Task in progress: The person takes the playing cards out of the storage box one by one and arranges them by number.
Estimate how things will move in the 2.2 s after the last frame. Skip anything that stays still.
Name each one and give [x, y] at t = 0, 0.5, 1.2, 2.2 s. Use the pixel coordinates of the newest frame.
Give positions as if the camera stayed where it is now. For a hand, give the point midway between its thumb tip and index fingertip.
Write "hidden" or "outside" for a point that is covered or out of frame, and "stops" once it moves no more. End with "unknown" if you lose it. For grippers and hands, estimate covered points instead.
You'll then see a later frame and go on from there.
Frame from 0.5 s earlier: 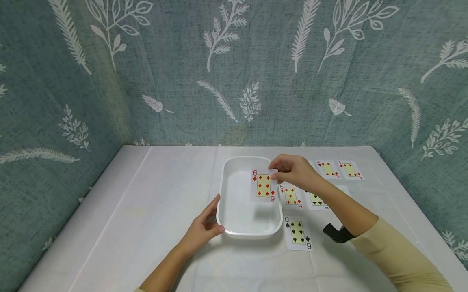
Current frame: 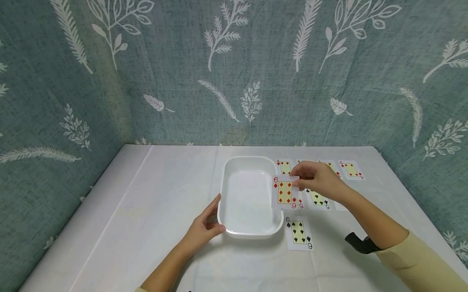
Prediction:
six of diamonds playing card: [285, 192] [308, 202] [331, 222] [331, 236]
right hand: [285, 180] [307, 189] [329, 208] [326, 222]

